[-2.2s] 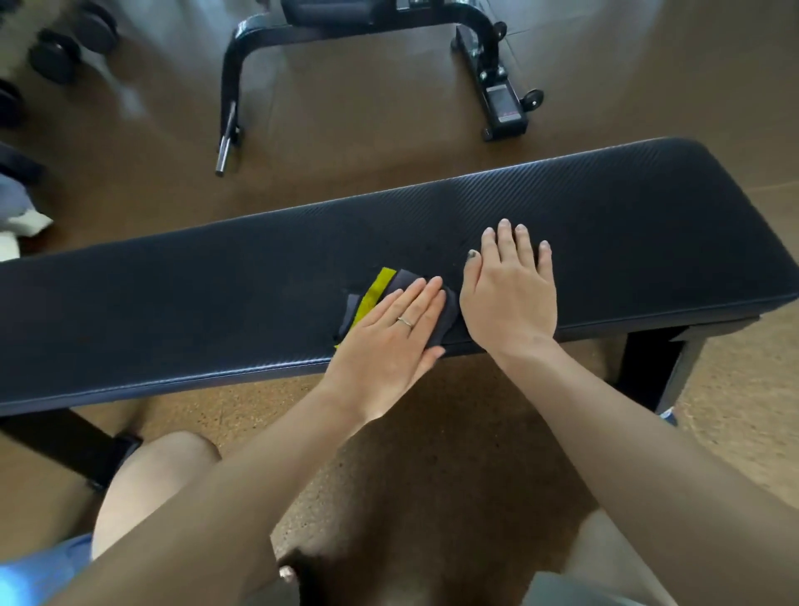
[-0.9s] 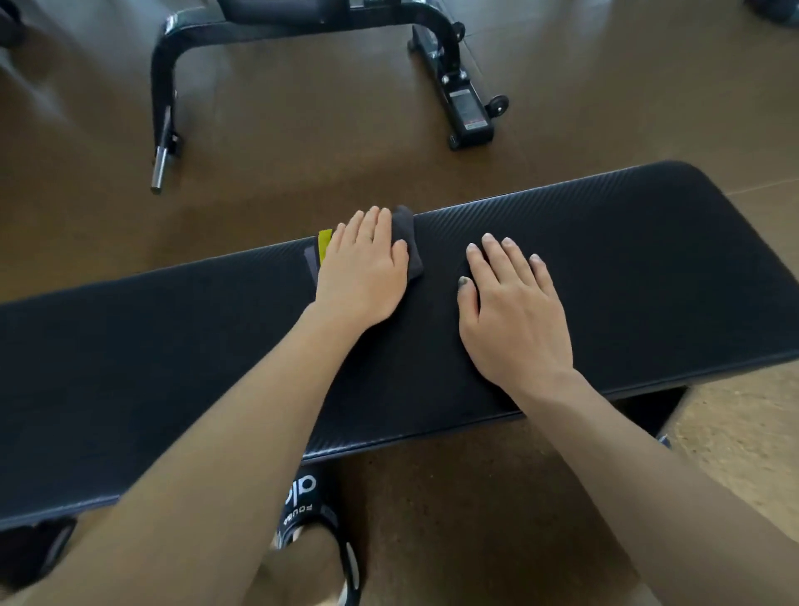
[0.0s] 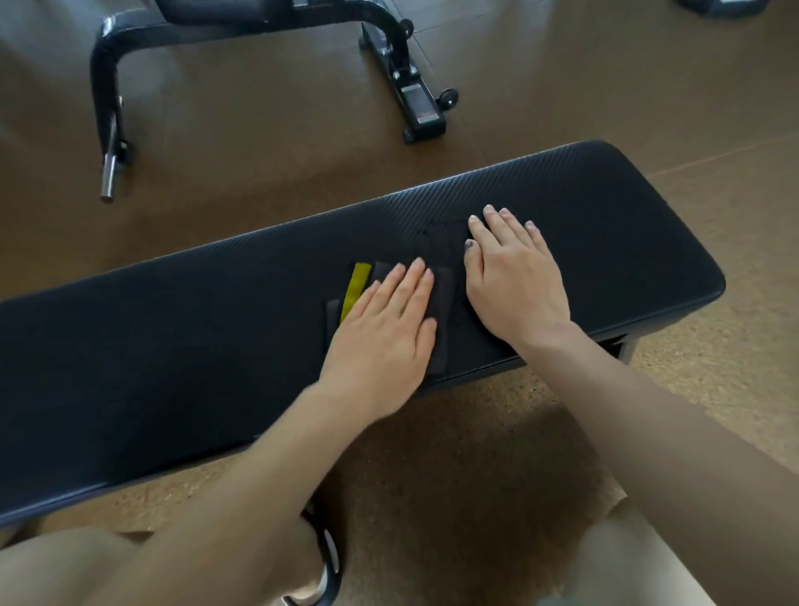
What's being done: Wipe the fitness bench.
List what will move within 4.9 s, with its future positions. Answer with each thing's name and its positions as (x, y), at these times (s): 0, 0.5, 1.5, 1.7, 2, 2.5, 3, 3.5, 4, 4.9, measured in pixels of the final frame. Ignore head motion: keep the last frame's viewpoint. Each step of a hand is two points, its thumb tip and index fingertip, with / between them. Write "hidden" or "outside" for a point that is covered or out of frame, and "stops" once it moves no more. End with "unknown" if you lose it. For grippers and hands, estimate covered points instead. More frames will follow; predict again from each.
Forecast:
gray and yellow cleaning cloth: (391, 315) (418, 347) (398, 327) (387, 231) (402, 200) (441, 338) (473, 283) (454, 336) (516, 293) (554, 247)
left hand: (429, 308)/(423, 260) (459, 360)/(456, 307) (432, 332)/(430, 279) (416, 229)/(408, 196) (437, 186)/(424, 191) (486, 370)/(485, 317) (520, 286)/(514, 239) (494, 365)/(492, 311) (585, 332)/(592, 277) (468, 188)/(461, 157)
right hand: (473, 242)/(477, 213) (478, 238)/(478, 218) (488, 251)/(492, 227) (493, 246)/(495, 225) (522, 241)/(514, 233) (533, 235)/(535, 219) (565, 231)/(555, 219) (567, 234)/(559, 223) (580, 228)/(562, 218) (531, 245)/(558, 215)

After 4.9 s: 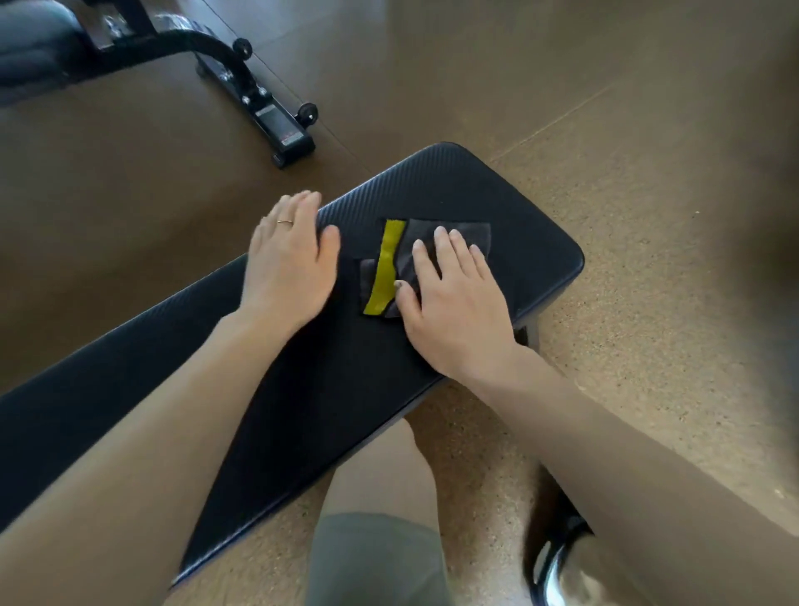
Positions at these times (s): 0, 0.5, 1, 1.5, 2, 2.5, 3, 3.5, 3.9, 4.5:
gray and yellow cleaning cloth: (427, 266) (369, 283) (343, 210) (327, 222) (361, 216) (420, 166) (470, 280) (459, 307) (492, 294) (482, 298)
left hand: (327, 228)/(312, 195) (280, 234)/(280, 246) (268, 230)/(278, 246) (262, 228)/(276, 247) (263, 229)/(276, 243) (264, 230)/(275, 242) (269, 230)/(275, 245) stops
right hand: (403, 273)/(422, 232) (356, 302)/(350, 254) (316, 219)/(320, 188) (309, 230)/(302, 204) (341, 226)/(346, 193) (409, 169)/(421, 144) (444, 289)/(478, 249) (431, 319)/(464, 278) (467, 305)/(515, 281) (455, 311)/(500, 285)

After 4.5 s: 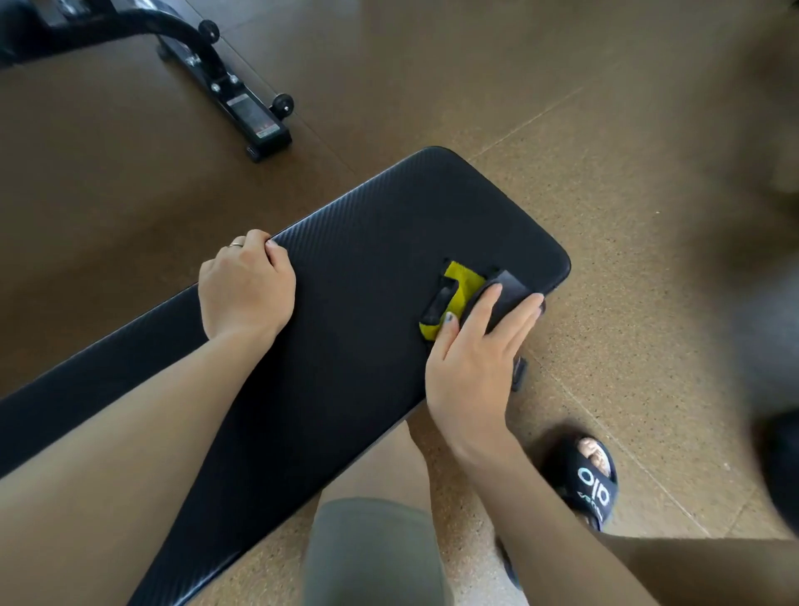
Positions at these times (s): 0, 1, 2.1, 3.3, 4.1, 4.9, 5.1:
gray and yellow cleaning cloth: (478, 302) (336, 210) (362, 260) (316, 272) (301, 239) (75, 488) (197, 385)
left hand: (265, 239)/(265, 247) (263, 239)/(268, 246) (263, 240)/(268, 249) (204, 232)/(216, 230) (107, 301)/(140, 301) outside (12, 327)/(54, 311)
right hand: (454, 316)/(494, 289) (328, 201)/(338, 194) (356, 278)/(351, 234) (313, 291)/(297, 249) (295, 234)/(303, 222) (57, 521)/(31, 476) (210, 398)/(172, 364)

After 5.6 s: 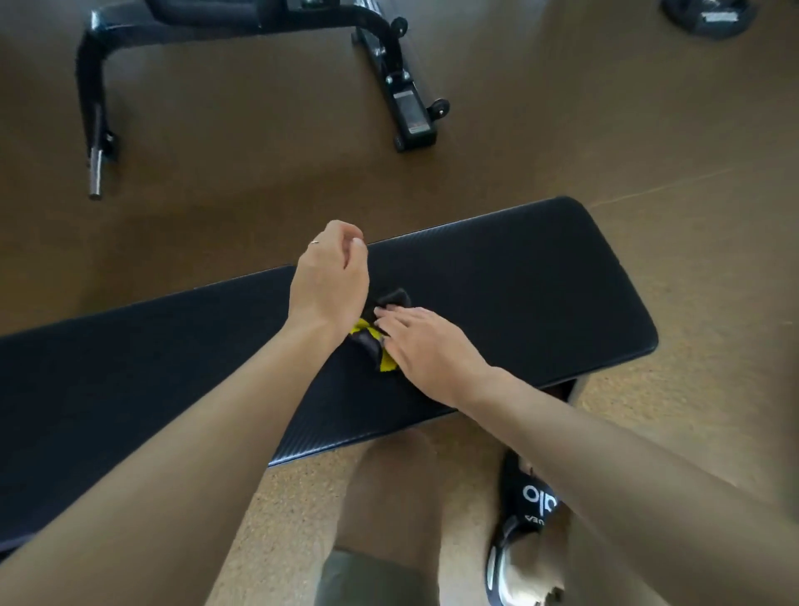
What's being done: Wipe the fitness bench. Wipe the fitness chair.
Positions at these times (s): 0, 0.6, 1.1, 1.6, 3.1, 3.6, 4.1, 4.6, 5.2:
gray and yellow cleaning cloth: (385, 330) hidden hidden hidden outside outside outside outside outside

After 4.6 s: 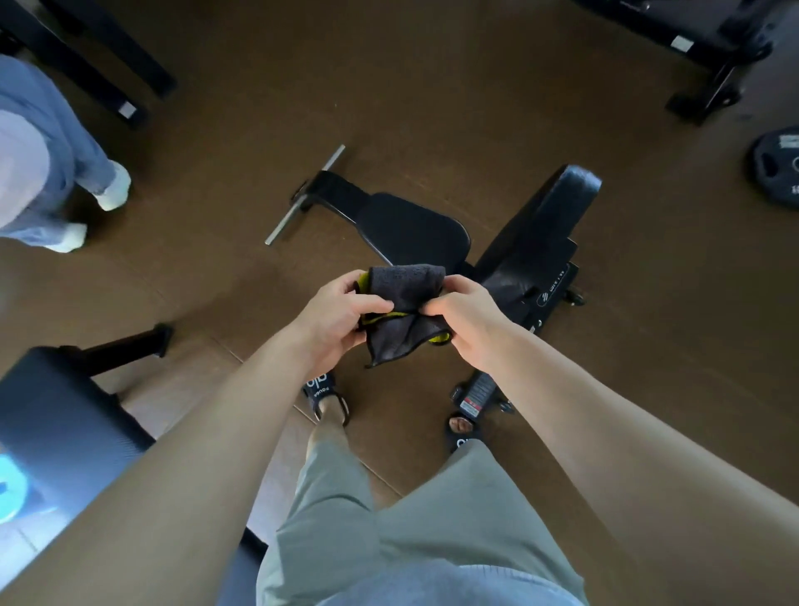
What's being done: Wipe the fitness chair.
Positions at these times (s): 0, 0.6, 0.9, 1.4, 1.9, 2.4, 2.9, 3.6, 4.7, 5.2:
gray and yellow cleaning cloth: (403, 310) (346, 215) (374, 206) (396, 240) (403, 249) (408, 236) (409, 225) (390, 221) (369, 223) (374, 204)
left hand: (391, 307)/(394, 286) (352, 225)/(348, 215) (374, 209)/(369, 202) (406, 239)/(398, 239) (413, 254)/(406, 244) (418, 248)/(433, 231) (420, 231)/(431, 214) (403, 228)/(409, 209) (368, 226)/(356, 211) (366, 199)/(367, 189)
right hand: (423, 316)/(421, 288) (410, 267)/(415, 262) (434, 257)/(453, 250) stops

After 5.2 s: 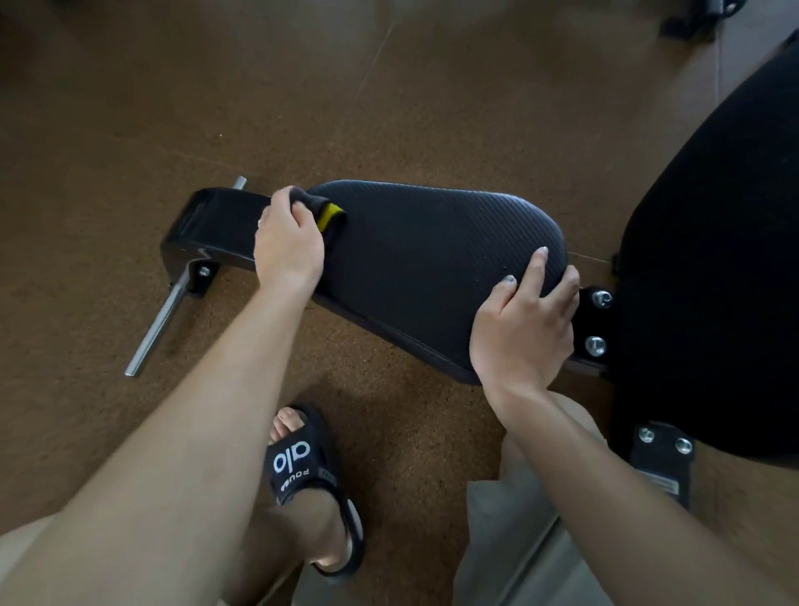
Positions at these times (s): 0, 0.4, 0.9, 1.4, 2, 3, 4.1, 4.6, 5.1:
gray and yellow cleaning cloth: (316, 212) (403, 274) (459, 290) (479, 249) (478, 287) (551, 224) (513, 304) (370, 281) (439, 318)
left hand: (292, 200)/(288, 185) (439, 280)/(433, 233) (502, 311)/(513, 263) (515, 265)/(537, 224) (509, 314)/(550, 279) (554, 209)/(549, 214) (542, 351)/(573, 332) (367, 317)/(411, 295) (436, 355)/(488, 331)
right hand: (516, 279)/(549, 251) (527, 275)/(546, 252) (557, 275)/(576, 253) (576, 280)/(573, 259) (576, 328)/(560, 315) (590, 329)/(560, 304) (576, 337)/(549, 309) (563, 320)/(562, 303) (561, 314)/(552, 298)

